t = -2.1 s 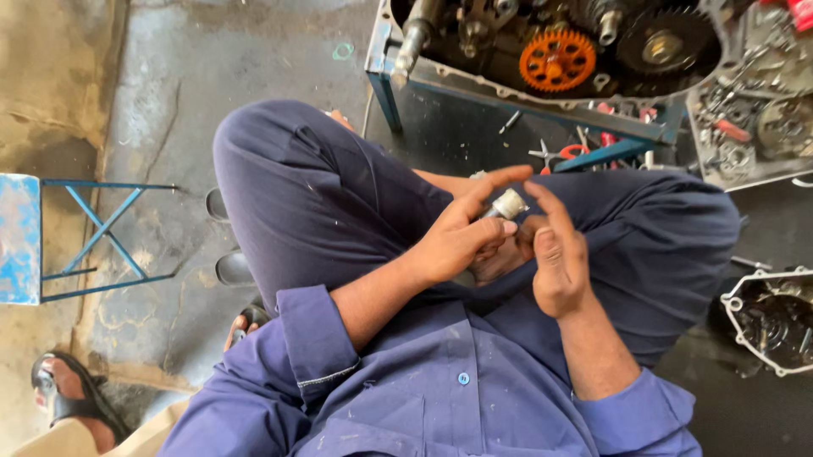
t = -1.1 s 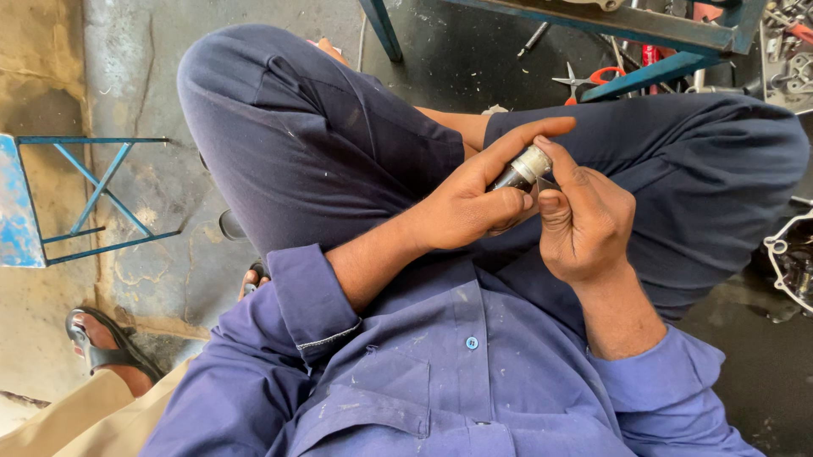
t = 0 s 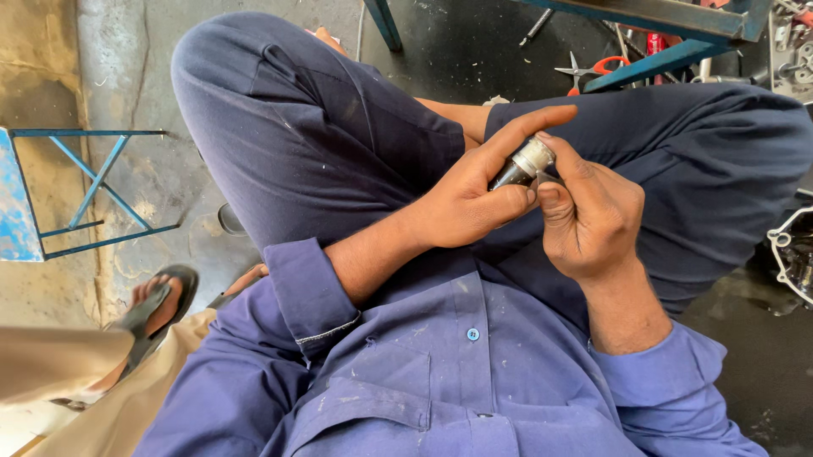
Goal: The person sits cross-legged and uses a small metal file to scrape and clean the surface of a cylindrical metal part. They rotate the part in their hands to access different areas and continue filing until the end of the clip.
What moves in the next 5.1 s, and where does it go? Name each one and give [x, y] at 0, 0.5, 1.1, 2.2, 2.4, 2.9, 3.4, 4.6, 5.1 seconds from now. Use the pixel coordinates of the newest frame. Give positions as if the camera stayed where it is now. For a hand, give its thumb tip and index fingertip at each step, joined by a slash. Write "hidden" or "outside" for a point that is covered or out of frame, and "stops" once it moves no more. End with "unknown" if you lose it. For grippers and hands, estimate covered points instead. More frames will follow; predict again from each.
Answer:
dark cylindrical metal part with whitish end: [523, 166] [520, 153] [510, 144] [518, 152] [516, 146] [503, 136] [507, 131] [513, 116] [514, 138]
small flat metal file blade: [546, 179] [540, 168] [531, 157] [540, 154] [538, 145] [524, 148] [528, 138] [541, 123] [530, 145]
left hand: [523, 200]/[562, 117] [518, 188]/[554, 100] [520, 174]/[543, 89] [528, 179]/[538, 82] [533, 171]/[536, 72] [507, 166]/[525, 64] [524, 161]/[525, 55] [526, 142]/[520, 27] [528, 164]/[528, 56]
right hand: [538, 178]/[549, 136] [532, 166]/[542, 124] [517, 158]/[531, 114] [533, 154]/[540, 121] [529, 143]/[538, 107] [515, 144]/[524, 105] [515, 133]/[531, 103] [555, 115]/[537, 81] [522, 139]/[534, 104]

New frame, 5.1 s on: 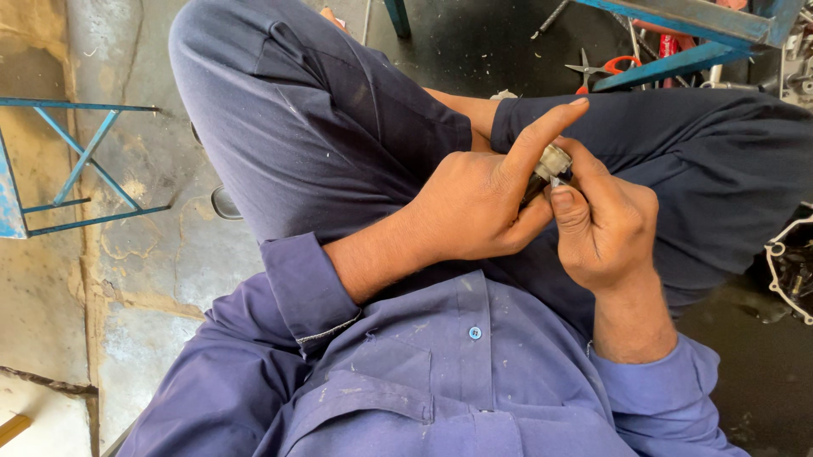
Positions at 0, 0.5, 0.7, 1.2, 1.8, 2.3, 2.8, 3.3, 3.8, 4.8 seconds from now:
dark cylindrical metal part with whitish end: [542, 174] [534, 182] [545, 180] [544, 185] [548, 195] [534, 198] [531, 211] [528, 215] [531, 211] [539, 226]
small flat metal file blade: [558, 182] [569, 176] [574, 174] [568, 195] [579, 190] [558, 212] [554, 209] [561, 206] [557, 213] [565, 226]
left hand: [554, 198]/[562, 101] [541, 208]/[548, 106] [539, 217]/[568, 120] [551, 216]/[579, 116] [547, 228]/[581, 125] [531, 230]/[559, 130] [532, 241]/[555, 142] [532, 246]/[555, 151] [528, 241]/[558, 147] [538, 253]/[569, 162]
right hand: [552, 178]/[562, 142] [548, 182]/[558, 154] [566, 175]/[572, 152] [578, 195]/[577, 148] [577, 193]/[577, 156] [575, 219]/[566, 164] [552, 213]/[558, 171] [550, 212]/[558, 184] [563, 218]/[560, 171] [559, 232]/[569, 185]

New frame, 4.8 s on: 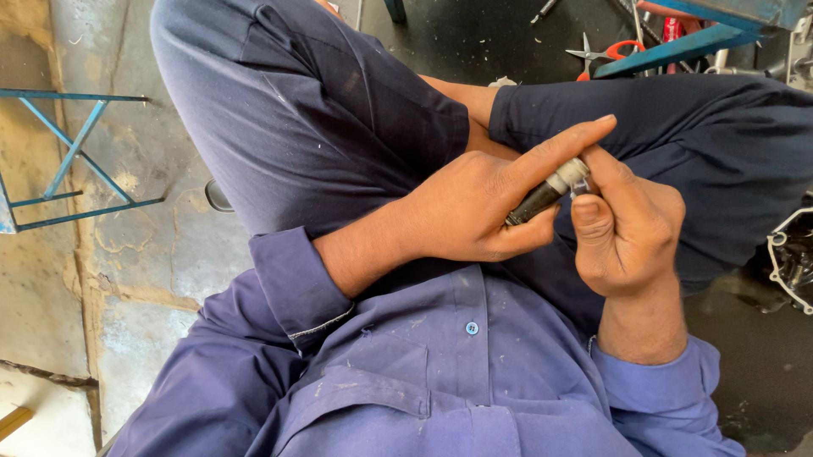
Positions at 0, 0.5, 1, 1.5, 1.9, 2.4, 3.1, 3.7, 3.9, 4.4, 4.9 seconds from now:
dark cylindrical metal part with whitish end: [550, 189] [550, 189] [549, 182] [552, 122] [526, 95] [511, 61] [526, 65] [535, 79] [540, 80] [541, 80] [524, 51]
small flat metal file blade: [579, 188] [582, 187] [585, 173] [658, 125] [589, 96] [574, 19] [612, 53] [614, 63] [620, 72] [639, 72] [653, 41]
left hand: [548, 219]/[586, 116] [548, 219]/[584, 120] [551, 215]/[584, 115] [543, 148]/[586, 73] [524, 102]/[555, 55] [514, 64]/[528, 27] [522, 73]/[549, 49] [539, 97]/[555, 39] [543, 90]/[563, 33] [531, 67]/[578, 75] [520, 29]/[558, 15]
right hand: [574, 192]/[584, 144] [579, 191]/[582, 143] [574, 177]/[589, 147] [578, 145]/[611, 80] [558, 97]/[558, 81] [541, 24]/[534, 22] [565, 58]/[554, 64] [570, 65]/[557, 64] [573, 70]/[560, 66] [583, 62]/[567, 55] [602, 43]/[610, 8]

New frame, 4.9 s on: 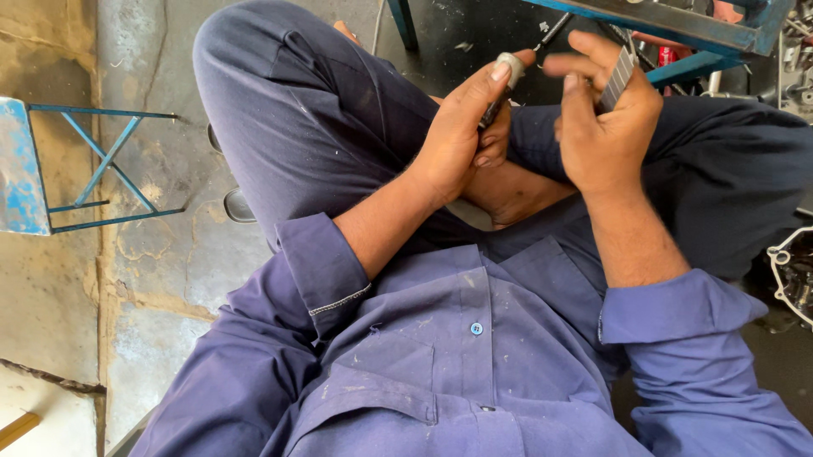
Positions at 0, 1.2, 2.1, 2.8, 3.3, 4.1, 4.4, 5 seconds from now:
dark cylindrical metal part with whitish end: [500, 86] [520, 115] [536, 106] [524, 115] [529, 112] [531, 123] [531, 122] [533, 139]
small flat metal file blade: [617, 80] [566, 116] [592, 112] [604, 104] [590, 113] [606, 118] [607, 117] [588, 122]
left hand: [493, 67]/[533, 54] [519, 101]/[531, 81] [523, 104]/[544, 84] [508, 78]/[552, 106] [518, 98]/[546, 100] [522, 121]/[537, 107] [516, 111]/[535, 116] [521, 111]/[545, 126]
right hand: [571, 81]/[577, 49] [536, 107]/[522, 119] [559, 101]/[542, 103] [577, 92]/[563, 90] [553, 113]/[546, 92] [550, 126]/[545, 122] [551, 129]/[545, 121] [561, 132]/[542, 139]

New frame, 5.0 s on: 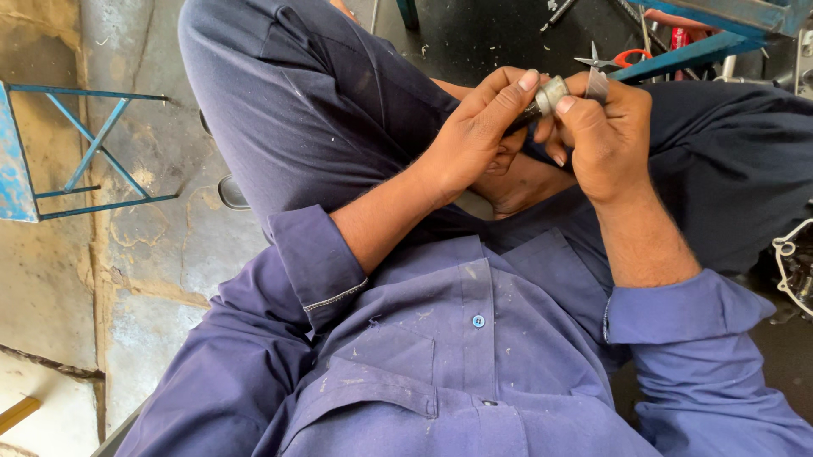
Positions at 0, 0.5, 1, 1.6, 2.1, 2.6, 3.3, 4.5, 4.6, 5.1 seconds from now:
dark cylindrical metal part with whitish end: [537, 105] [537, 111] [540, 112] [545, 113] [545, 96] [527, 88] [540, 110] [554, 119] [555, 119] [562, 116]
small flat metal file blade: [596, 86] [605, 95] [613, 104] [619, 107] [608, 89] [608, 77] [591, 114] [597, 126] [597, 126] [603, 122]
left hand: [526, 74]/[551, 91] [522, 73]/[531, 126] [526, 75]/[517, 145] [528, 74]/[527, 143] [549, 109]/[559, 67] [524, 92]/[548, 79] [514, 85]/[485, 171] [529, 102]/[575, 132] [540, 98]/[580, 142] [536, 104]/[592, 99]
right hand: [568, 98]/[547, 106] [573, 108]/[549, 117] [576, 111]/[554, 125] [580, 110]/[560, 122] [578, 95]/[554, 99] [577, 90]/[567, 65] [595, 97]/[603, 78] [608, 109]/[615, 86] [609, 106]/[612, 86] [613, 106]/[618, 82]

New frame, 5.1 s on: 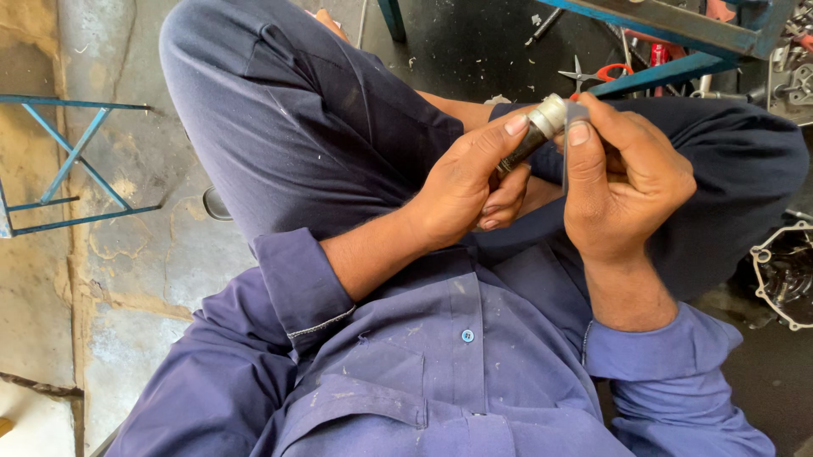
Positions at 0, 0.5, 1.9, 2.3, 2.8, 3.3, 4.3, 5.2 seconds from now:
dark cylindrical metal part with whitish end: [533, 131] [535, 127] [530, 135] [529, 144] [533, 137] [534, 138] [533, 156] [545, 159]
small flat metal file blade: [570, 137] [574, 118] [572, 128] [565, 130] [575, 126] [579, 132] [560, 148] [580, 147]
left hand: [508, 120]/[561, 114] [516, 125]/[564, 100] [533, 155]/[546, 84] [531, 174]/[544, 93] [531, 162]/[542, 93] [535, 161]/[547, 91] [538, 186]/[546, 101] [549, 194]/[557, 104]
right hand: [579, 123]/[583, 101] [579, 116]/[584, 102] [577, 125]/[586, 105] [569, 127]/[575, 117] [580, 122]/[587, 108] [582, 130]/[589, 113] [568, 147]/[571, 132] [591, 142]/[595, 121]

